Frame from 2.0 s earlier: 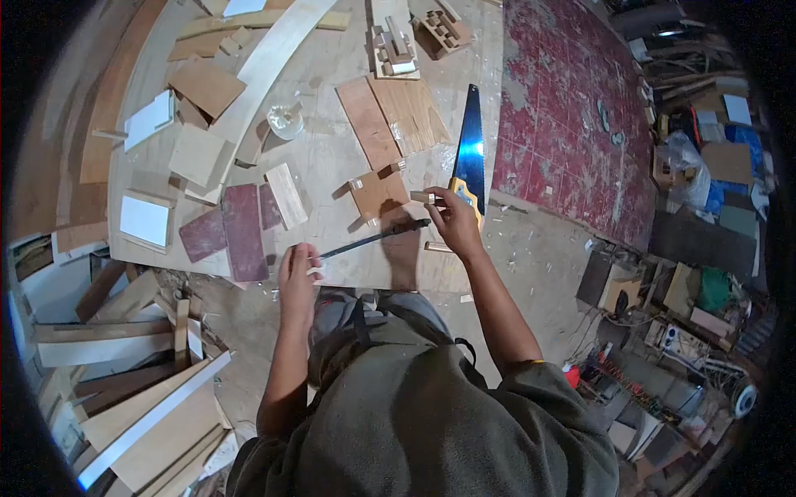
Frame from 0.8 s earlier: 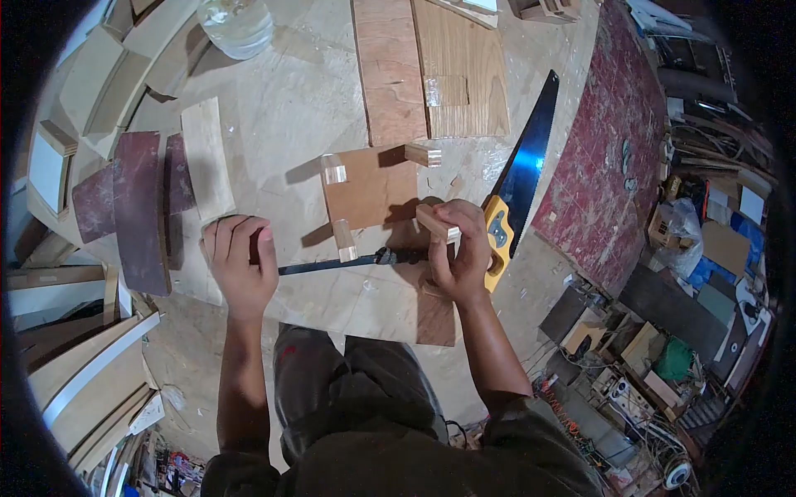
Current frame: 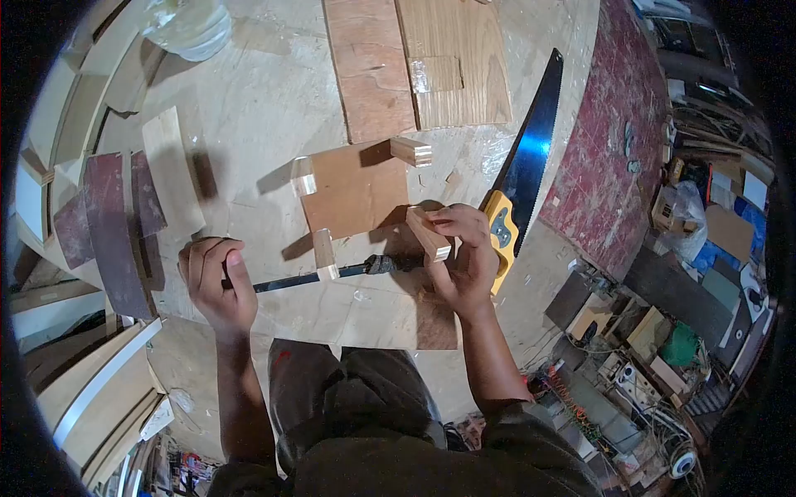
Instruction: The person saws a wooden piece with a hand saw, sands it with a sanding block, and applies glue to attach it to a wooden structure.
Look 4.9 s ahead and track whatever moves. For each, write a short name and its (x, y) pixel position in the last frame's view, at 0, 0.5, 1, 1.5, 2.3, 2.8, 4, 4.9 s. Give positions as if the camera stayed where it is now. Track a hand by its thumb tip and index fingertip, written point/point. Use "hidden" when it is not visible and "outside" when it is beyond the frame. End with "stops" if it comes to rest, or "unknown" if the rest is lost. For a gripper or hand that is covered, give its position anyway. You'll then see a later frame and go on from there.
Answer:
right hand: (426, 249)/(437, 226) (422, 242)/(431, 225) (421, 244)/(429, 227) (420, 242)/(429, 227) (418, 241)/(426, 225) (417, 239)/(424, 222) (414, 241)/(425, 220) (418, 236)/(419, 205)

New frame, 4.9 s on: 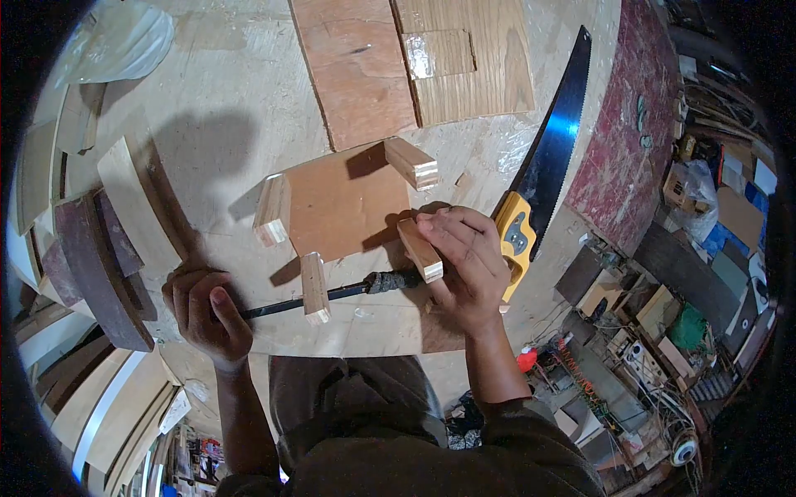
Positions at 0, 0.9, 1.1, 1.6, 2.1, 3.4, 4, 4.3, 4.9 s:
left hand: (214, 285)/(222, 278) (207, 283)/(213, 276) (201, 313)/(204, 302) (460, 313)/(468, 276) (445, 287)/(439, 260) (442, 276)/(436, 259) (444, 279)/(437, 262) (444, 280)/(439, 262) (468, 361)/(467, 329)
right hand: (423, 255)/(422, 224) (545, 294)/(551, 276) (544, 316)/(549, 299) (564, 326)/(561, 312) (511, 358)/(508, 350) (492, 365)/(486, 359) (494, 362)/(489, 357) (494, 363)/(489, 357) (501, 358)/(497, 352)

